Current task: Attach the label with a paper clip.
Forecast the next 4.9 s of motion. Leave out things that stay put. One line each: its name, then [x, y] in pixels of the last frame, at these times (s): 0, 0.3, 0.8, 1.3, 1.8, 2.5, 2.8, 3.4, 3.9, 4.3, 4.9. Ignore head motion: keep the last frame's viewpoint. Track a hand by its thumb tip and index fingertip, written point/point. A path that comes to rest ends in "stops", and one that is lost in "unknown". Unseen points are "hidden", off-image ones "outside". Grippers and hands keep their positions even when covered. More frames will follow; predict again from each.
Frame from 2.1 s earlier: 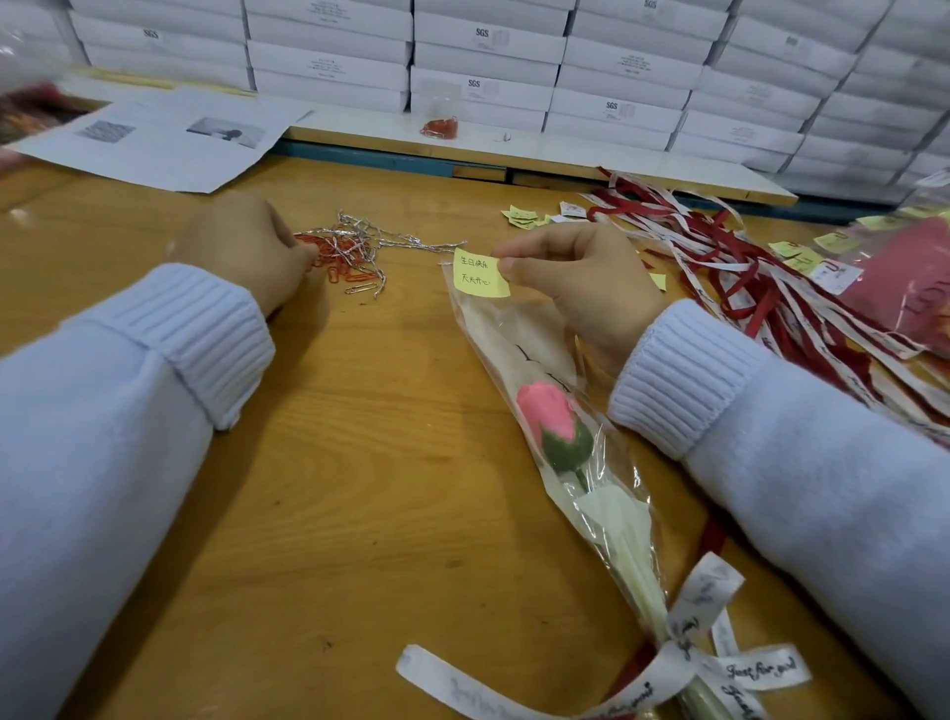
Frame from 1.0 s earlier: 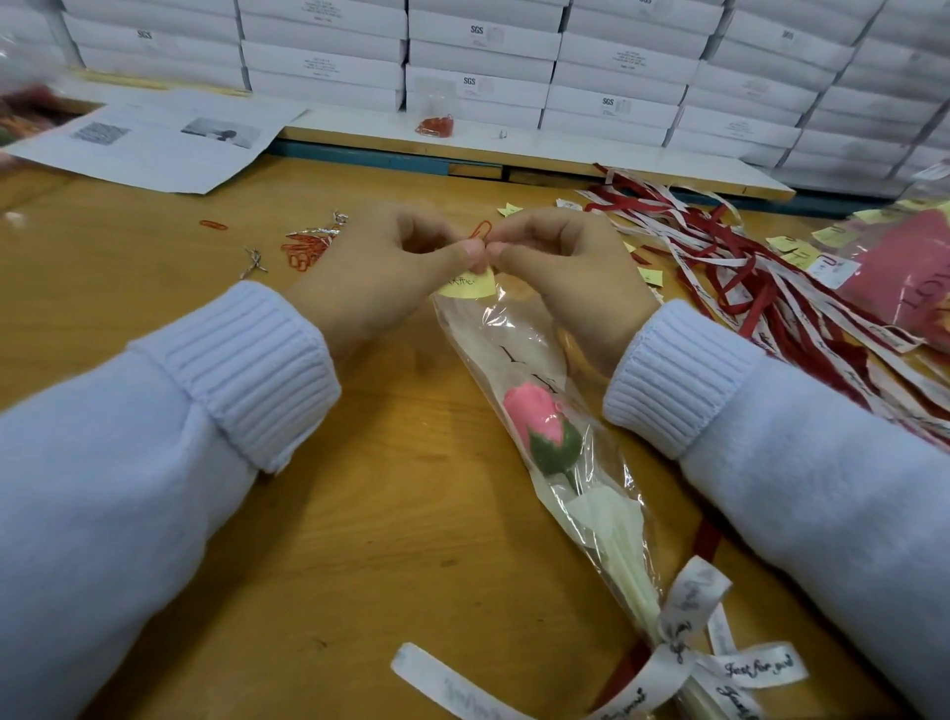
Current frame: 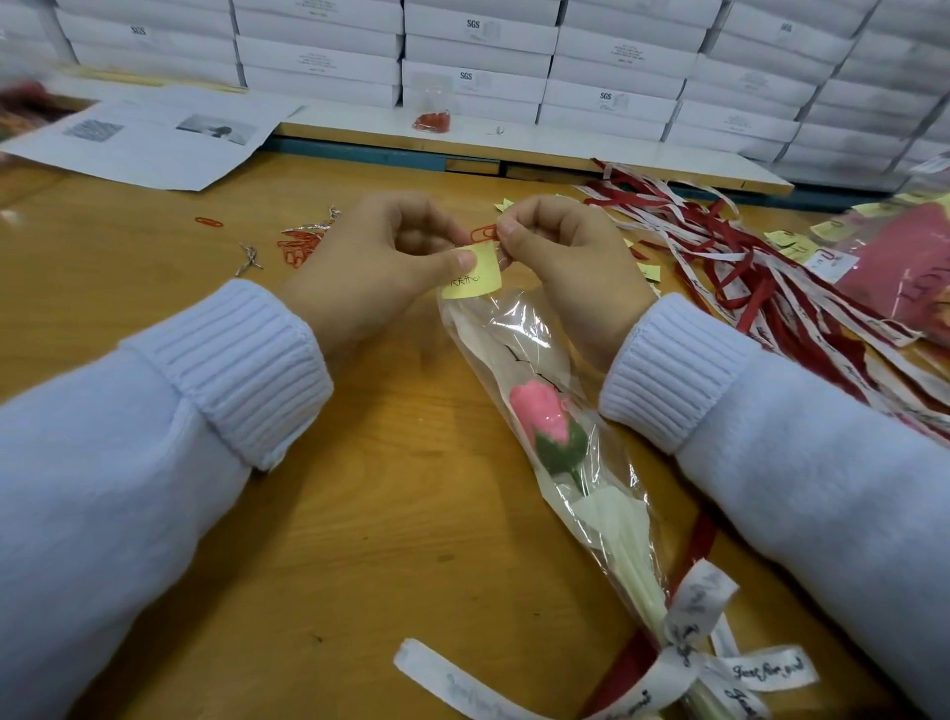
pink rose in white wrapping with ribbon bow: [572, 466] [571, 467] [576, 481] [578, 481] [579, 482] [568, 476] [570, 478] [564, 478] [562, 480] [558, 450] [548, 441]
yellow handwritten label: [477, 275] [474, 276] [484, 278] [483, 281] [479, 284] [467, 277] [466, 287] [458, 287] [459, 286] [435, 248] [412, 264]
red paper clip: [484, 233] [496, 227] [498, 242] [492, 245] [485, 248] [480, 267] [480, 275] [475, 268] [457, 249] [444, 235] [420, 247]
left hand: [478, 257]/[476, 237] [478, 242]/[494, 239] [487, 244]/[486, 239] [487, 249]/[484, 240] [481, 252]/[487, 248] [468, 246]/[476, 244] [473, 242]/[482, 266] [465, 239]/[467, 265] [464, 233]/[468, 257] [428, 204]/[441, 224] [434, 207]/[411, 258]
right hand: [500, 223]/[488, 244] [515, 220]/[502, 230] [507, 237]/[512, 247] [496, 224]/[492, 234] [488, 229]/[491, 240] [481, 252]/[479, 264] [478, 250]/[472, 262] [457, 271]/[463, 270] [456, 277]/[467, 263] [508, 254]/[516, 243] [502, 324]/[475, 299]

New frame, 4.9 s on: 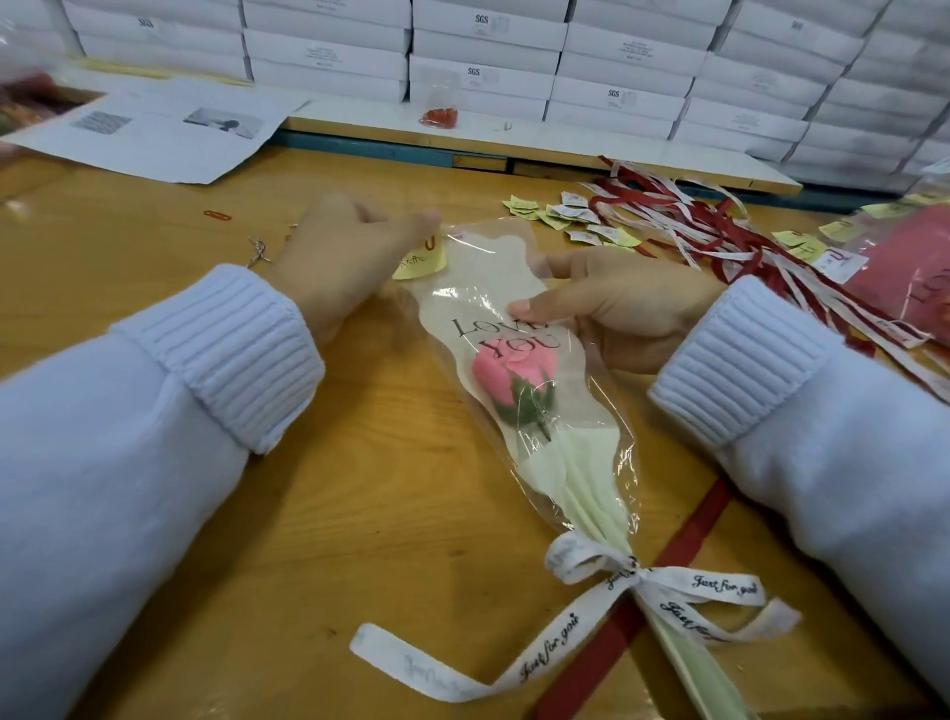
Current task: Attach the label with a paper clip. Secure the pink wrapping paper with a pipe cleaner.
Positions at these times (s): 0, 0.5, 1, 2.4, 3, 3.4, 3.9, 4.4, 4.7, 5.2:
pink rose in white wrapping with ribbon bow: [557, 438] [564, 422] [572, 355] hidden hidden hidden hidden hidden hidden hidden
yellow handwritten label: [422, 260] [411, 237] [492, 174] hidden hidden hidden hidden hidden hidden hidden
red paper clip: [430, 242] [420, 224] [508, 169] hidden hidden hidden hidden hidden hidden hidden
left hand: [445, 202]/[421, 253] [428, 206]/[419, 219] [555, 321]/[562, 340] unknown
right hand: [513, 320]/[485, 295] [514, 302]/[490, 282] [553, 246]/[556, 247] unknown

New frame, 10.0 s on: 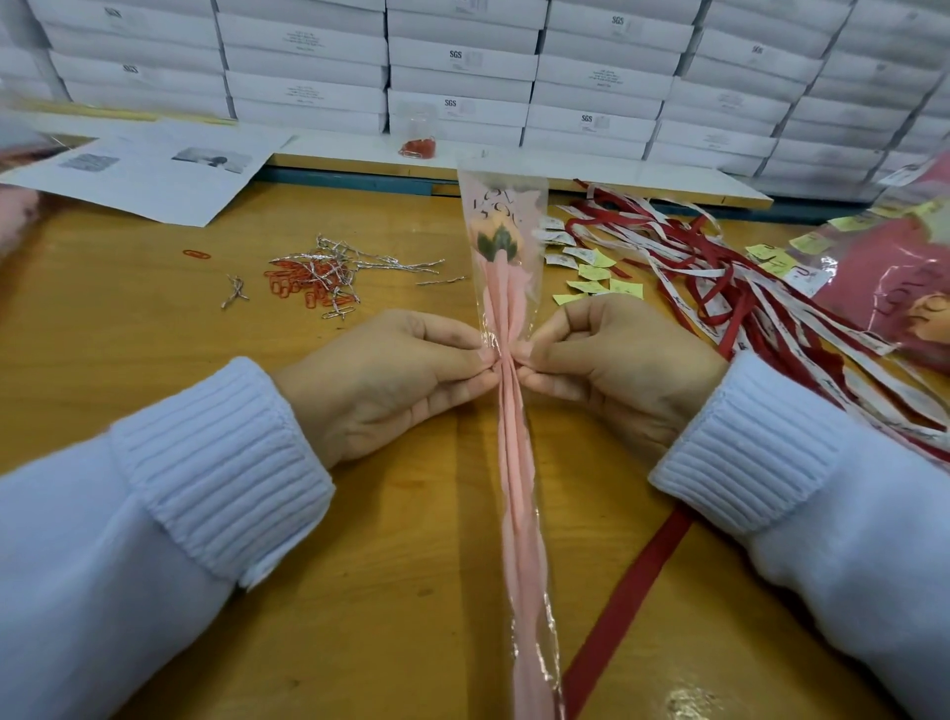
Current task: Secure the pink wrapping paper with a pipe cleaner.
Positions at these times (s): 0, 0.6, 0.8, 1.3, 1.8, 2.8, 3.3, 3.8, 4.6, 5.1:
silver pipe cleaner tie: [337, 312] [337, 312] [337, 312] [337, 312] [337, 312] [337, 312] [348, 309] [401, 318] [519, 337] [501, 336]
left hand: [498, 361]/[510, 353] [495, 371]/[509, 380] [504, 350]/[519, 368] [501, 360]/[508, 366] [501, 361]/[517, 366] [497, 318]/[514, 330] [350, 283]/[306, 315] [296, 277]/[294, 304] [514, 338]/[493, 327] [503, 336]/[513, 338]
right hand: [509, 356]/[514, 351] [503, 356]/[503, 357] [506, 360]/[505, 360] [502, 360]/[498, 371] [499, 372]/[500, 378] [500, 347]/[489, 350] [497, 360]/[488, 365] [492, 362]/[485, 367] [497, 346]/[487, 353] [499, 332]/[479, 347]

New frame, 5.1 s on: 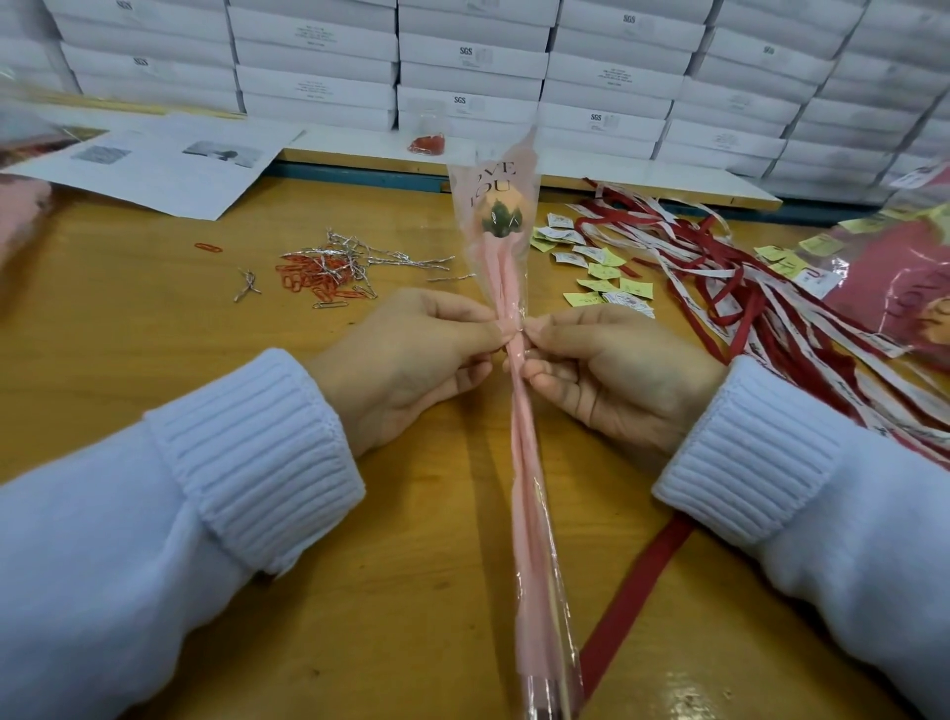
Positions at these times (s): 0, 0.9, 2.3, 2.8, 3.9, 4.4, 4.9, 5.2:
orange rose in pink wrapping: [518, 371] [529, 366] [539, 351] [538, 353] [522, 357] [529, 358] [533, 359] [538, 362]
silver pipe cleaner tie: [517, 333] [529, 328] [524, 304] [530, 302] [519, 316] [524, 317] [528, 310] [537, 307]
left hand: [517, 333]/[528, 335] [518, 334]/[535, 308] [526, 313]/[549, 300] [519, 297]/[555, 303] [509, 311]/[524, 319] [499, 306]/[503, 307] [515, 318]/[511, 301] [519, 304]/[504, 313]
right hand: [513, 328]/[493, 343] [510, 345]/[487, 351] [514, 307]/[504, 326] [517, 298]/[511, 321] [509, 313]/[493, 298] [516, 314]/[520, 302] [523, 305]/[519, 292] [524, 305]/[523, 300]

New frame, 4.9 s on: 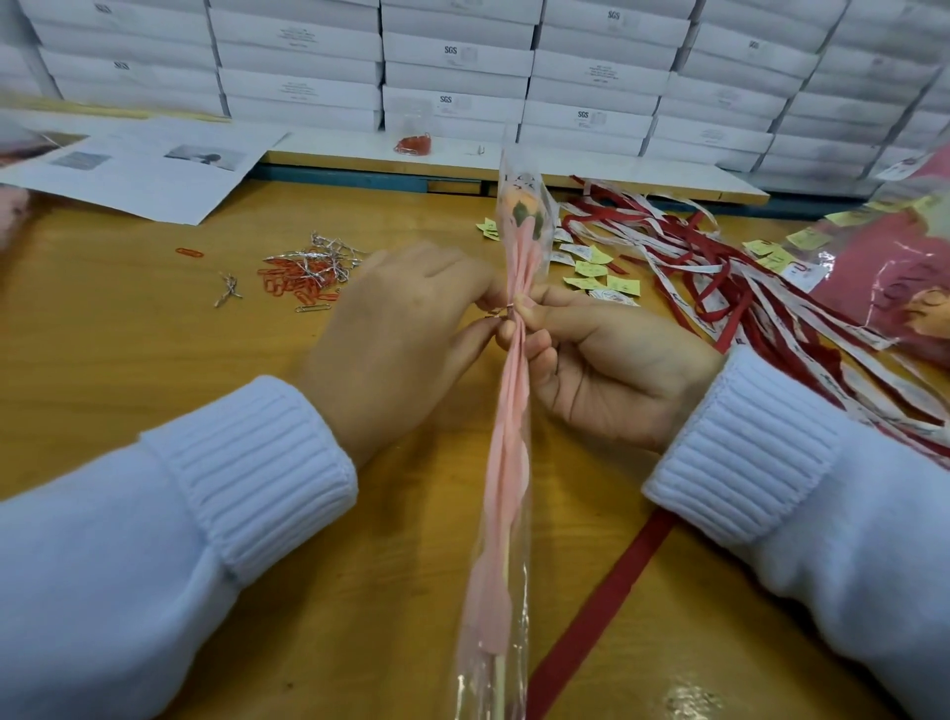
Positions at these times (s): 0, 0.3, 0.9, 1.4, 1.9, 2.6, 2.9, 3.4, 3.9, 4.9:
orange rose in pink wrapping: [515, 359] [519, 362] [534, 358] [521, 359] [521, 358] [539, 354] [539, 358] [522, 355] [528, 357] [512, 357]
left hand: [496, 318]/[491, 301] [499, 304]/[485, 313] [492, 301]/[487, 299] [498, 320]/[507, 338] [494, 320]/[506, 349] [495, 296]/[488, 293] [499, 300]/[491, 315] [501, 329]/[509, 337] [508, 319]/[508, 306] [492, 293]/[498, 327]
right hand: [504, 305]/[499, 291] [504, 304]/[502, 299] [512, 302]/[481, 282] [508, 310]/[487, 299] [504, 315]/[488, 301] [515, 296]/[495, 283] [513, 296]/[492, 285] [507, 308]/[491, 291] [517, 305]/[488, 283] [504, 305]/[480, 286]

